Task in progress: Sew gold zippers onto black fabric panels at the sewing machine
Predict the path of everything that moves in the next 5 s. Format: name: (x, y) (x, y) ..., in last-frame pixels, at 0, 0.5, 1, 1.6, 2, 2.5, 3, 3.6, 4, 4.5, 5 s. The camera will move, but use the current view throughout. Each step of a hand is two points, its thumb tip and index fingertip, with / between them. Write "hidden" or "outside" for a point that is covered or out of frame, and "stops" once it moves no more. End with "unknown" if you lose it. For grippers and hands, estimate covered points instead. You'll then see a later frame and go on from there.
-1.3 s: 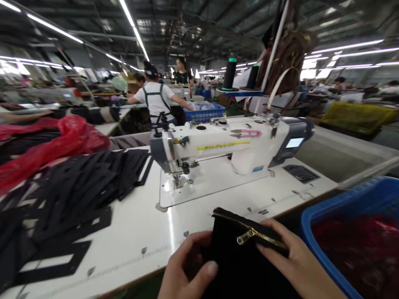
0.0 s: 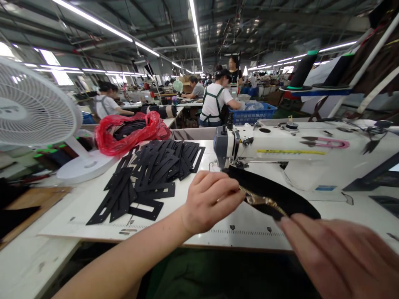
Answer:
black fabric panel with gold zipper: (271, 198) (237, 228) (251, 218) (252, 218) (247, 217) (251, 219) (253, 220) (253, 216) stops
left hand: (235, 195)/(241, 196) (214, 226)/(218, 214) (231, 243)/(224, 205) (236, 244)/(228, 193) (234, 243)/(227, 192) (225, 202)/(221, 184) (230, 193)/(224, 190) (229, 188)/(227, 188) (218, 193)/(224, 191) (228, 223)/(226, 197) (229, 241)/(226, 194)
right hand: (280, 242)/(263, 224) (247, 210)/(254, 211) (257, 197)/(263, 202) (261, 208)/(267, 202) (246, 213)/(243, 195) (231, 261)/(231, 231) (243, 250)/(233, 237) (243, 249)/(231, 240) (226, 225)/(222, 214) (231, 211)/(225, 197) (231, 211)/(225, 196)

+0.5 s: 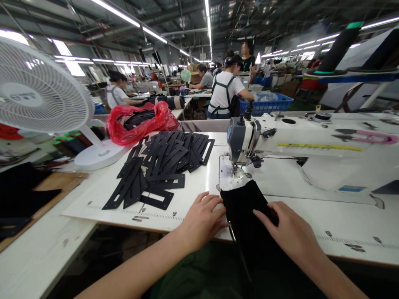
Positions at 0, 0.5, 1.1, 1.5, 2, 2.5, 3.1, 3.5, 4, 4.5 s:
black fabric panel with gold zipper: (251, 224) (266, 216) (267, 216) (262, 214) (266, 216) (268, 217) (268, 213) stops
left hand: (227, 221)/(230, 209) (245, 239)/(236, 200) (250, 241)/(241, 188) (248, 239)/(239, 187) (238, 197)/(233, 178) (242, 188)/(236, 185) (241, 183)/(239, 183) (230, 187)/(236, 185) (241, 219)/(239, 192) (242, 237)/(239, 188)
right hand: (262, 207)/(269, 209) (274, 194)/(280, 200) (277, 205)/(283, 200) (261, 210)/(258, 191) (244, 256)/(244, 227) (256, 248)/(246, 233) (257, 246)/(244, 236) (238, 220)/(234, 209) (243, 206)/(237, 192) (243, 207)/(237, 191)

